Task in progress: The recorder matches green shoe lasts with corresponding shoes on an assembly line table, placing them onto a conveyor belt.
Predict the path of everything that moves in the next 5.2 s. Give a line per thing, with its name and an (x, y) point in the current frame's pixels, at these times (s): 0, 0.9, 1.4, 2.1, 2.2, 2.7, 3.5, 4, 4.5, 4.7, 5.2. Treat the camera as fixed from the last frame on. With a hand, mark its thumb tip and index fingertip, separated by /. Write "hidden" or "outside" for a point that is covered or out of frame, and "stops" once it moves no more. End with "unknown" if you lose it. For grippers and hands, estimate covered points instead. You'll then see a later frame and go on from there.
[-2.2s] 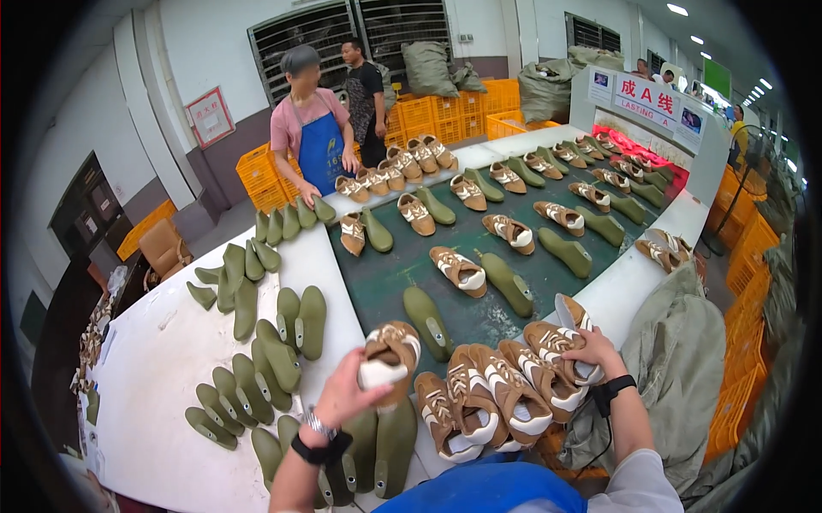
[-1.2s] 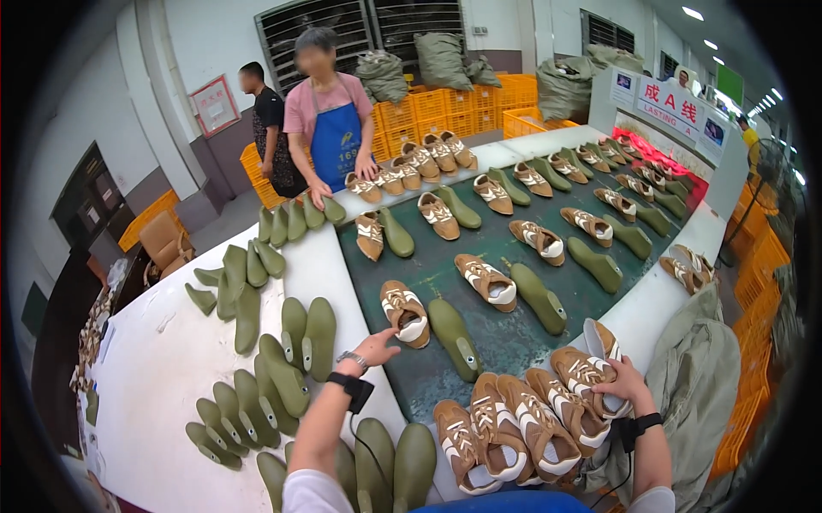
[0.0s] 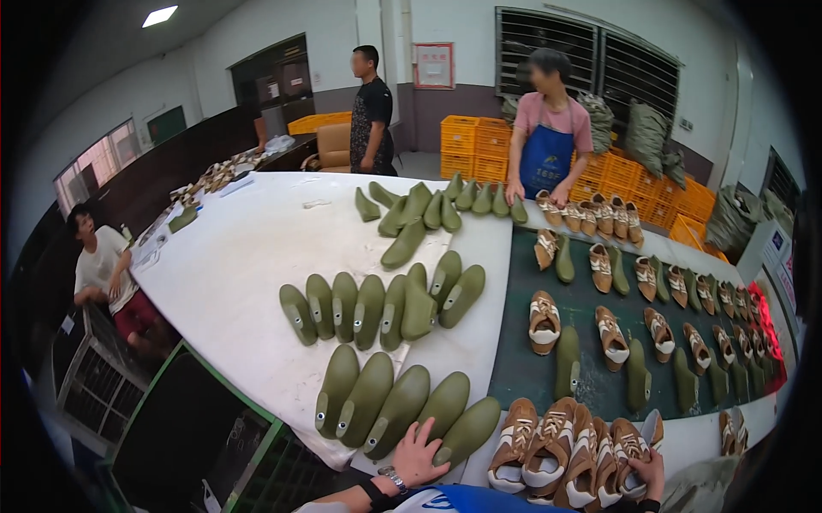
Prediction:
green shoe last: (467, 432) (467, 432) (467, 432) (467, 432) (467, 432) (467, 432) (467, 432) (467, 432) (467, 432) (477, 432) (524, 360)
left hand: (447, 463)/(439, 442) (455, 452)/(439, 436) (458, 446)/(439, 438) (453, 447)/(436, 438) (453, 447)/(436, 438) (452, 446)/(436, 439) (449, 445)/(435, 436) (458, 447)/(442, 437) (437, 466)/(443, 437) (456, 456)/(468, 436) (522, 379)/(515, 355)
right hand: (631, 464)/(645, 451) (584, 394)/(587, 391) (599, 428)/(604, 414) (636, 510)/(646, 498) outside outside outside outside outside outside outside

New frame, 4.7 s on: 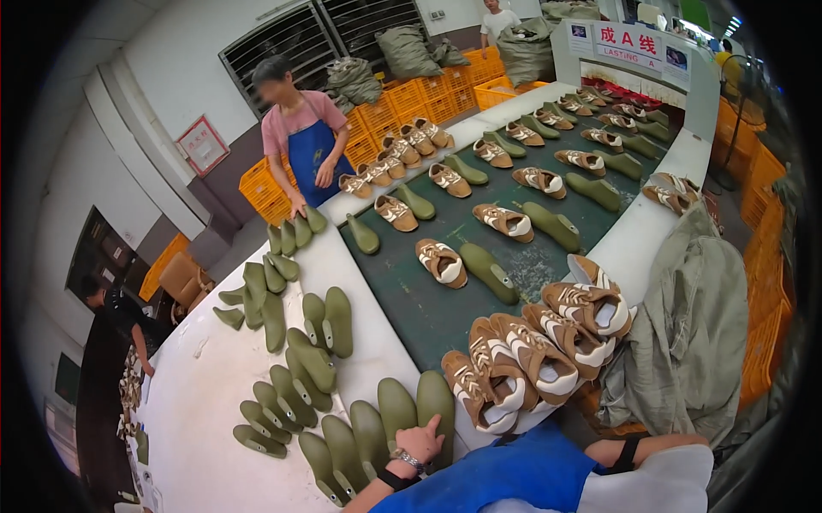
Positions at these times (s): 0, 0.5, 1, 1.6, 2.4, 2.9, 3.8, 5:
green shoe last: (435, 413) (424, 326) stops
brown and white sneaker: (498, 364) (498, 364) (498, 364) (504, 366) (418, 373) (405, 390) (415, 403) (403, 411)
left hand: (444, 439)/(437, 418) (439, 340)/(418, 328) (438, 335)/(416, 328) (498, 438)/(504, 407) (436, 413)/(421, 382) (410, 413)/(399, 389) (394, 436)/(387, 408) (400, 440)/(382, 432)
right hand: (584, 468)/(581, 466) (577, 471)/(576, 469) (578, 472)/(581, 468) (558, 393)/(545, 366) (447, 453)/(442, 447) (429, 418)/(413, 388) (433, 424)/(414, 411) (430, 431)/(412, 435)

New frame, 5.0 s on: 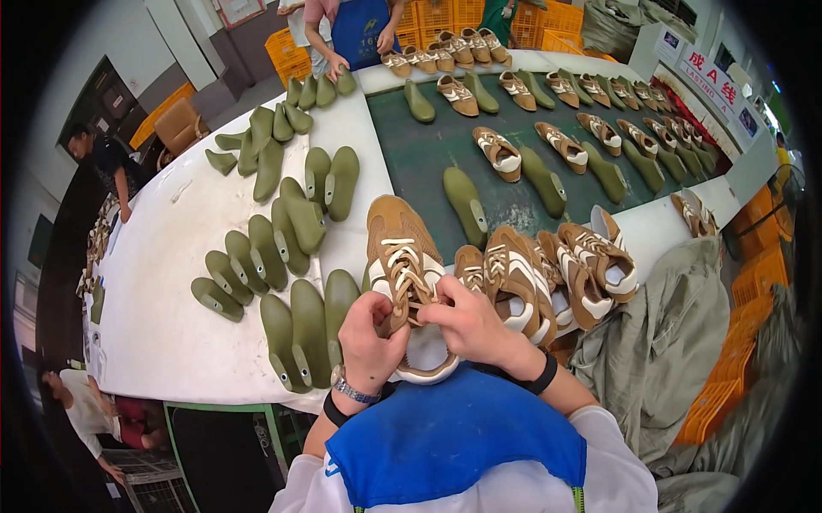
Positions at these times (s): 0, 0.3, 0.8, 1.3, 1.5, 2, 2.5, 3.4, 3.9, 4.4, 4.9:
brown and white sneaker: (407, 285) (409, 271) (403, 287) (327, 354) (310, 396) (278, 375) (261, 348) (302, 183) (412, 146) (369, 156) (369, 156)
left hand: (400, 316)/(387, 300) (403, 308)/(414, 289) (414, 310)/(424, 300) (369, 336)/(371, 327) (356, 353)/(336, 329) outside outside (253, 354)/(238, 356) (257, 360)/(242, 363) stops
right hand: (438, 315)/(419, 313) (439, 305)/(435, 280) (442, 309)/(440, 291) (415, 387)/(412, 360) (398, 389)/(404, 358) (371, 372)/(385, 346) (365, 367)/(383, 343) (439, 269)/(450, 240) (455, 174)/(458, 156) (422, 190)/(420, 177) (381, 344)/(378, 322)

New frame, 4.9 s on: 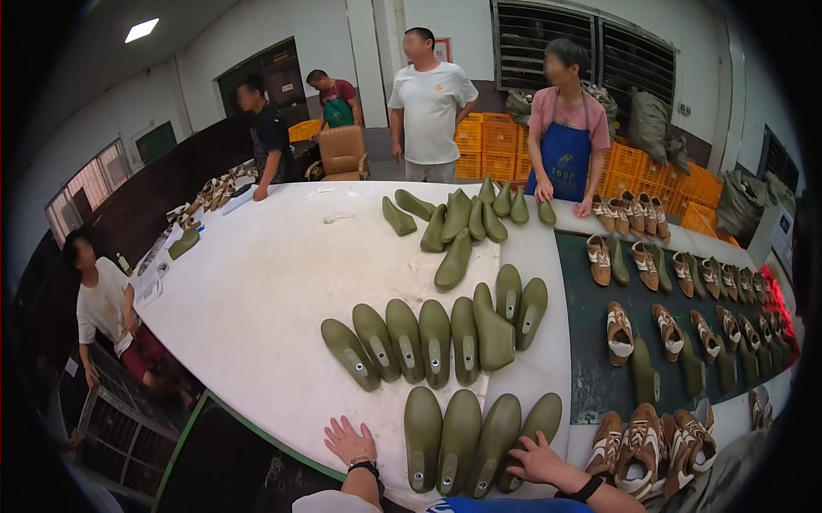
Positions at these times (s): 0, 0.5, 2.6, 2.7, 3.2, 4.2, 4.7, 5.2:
green shoe last: (534, 436) (534, 436) (537, 435) (538, 434) (555, 438) (593, 361) (614, 365) (614, 365)
left hand: (363, 427)/(342, 419) (364, 426)/(342, 417) (363, 426)/(342, 417) (361, 425)/(341, 416) (360, 427)/(339, 418) (346, 426)/(327, 419) unknown

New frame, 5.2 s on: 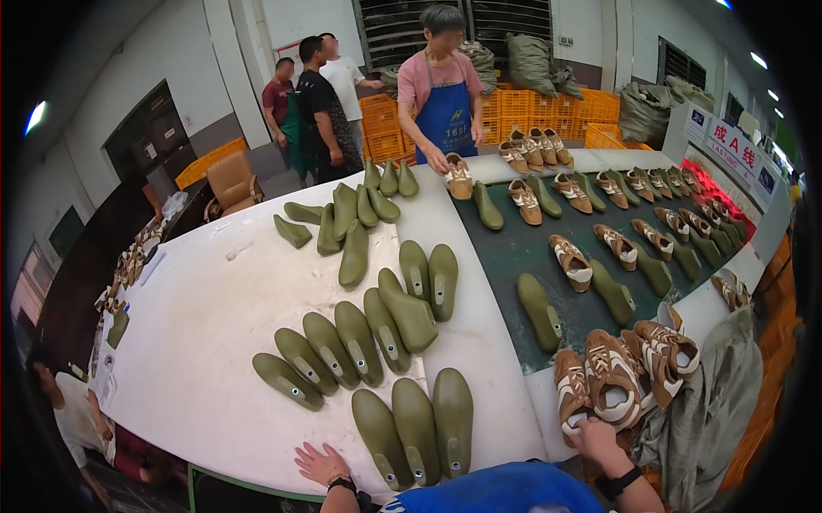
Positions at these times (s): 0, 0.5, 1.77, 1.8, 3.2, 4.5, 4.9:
brown and white sneaker: (573, 394) (570, 342) (518, 276) (517, 275) (551, 278) stops
brown and white sneaker: (614, 377) (614, 377) (614, 377) (614, 377) (520, 386) (529, 373) (571, 347)
right hand: (572, 440)/(579, 429) (576, 421)/(589, 409) (520, 307)/(517, 290) (520, 308)/(516, 290) (518, 405)/(522, 376) (528, 411)/(520, 392) (580, 398)/(565, 368)

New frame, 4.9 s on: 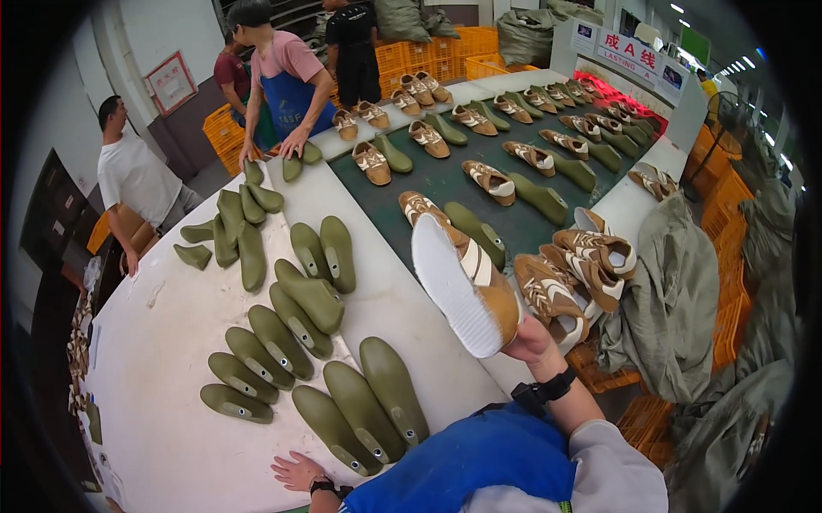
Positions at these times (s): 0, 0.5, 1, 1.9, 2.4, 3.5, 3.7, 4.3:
brown and white sneaker: (467, 285) (475, 326) stops
green shoe last: (393, 389) (393, 389) (393, 385) (409, 300) (407, 299) (411, 305) (410, 255) (433, 251)
right hand: (506, 333)/(480, 305) (480, 377)/(475, 360) (397, 422)/(390, 408) (420, 344)/(407, 324) (421, 344)/(408, 330) (418, 307)/(415, 300) (418, 254)/(417, 249) (455, 278)/(449, 276)

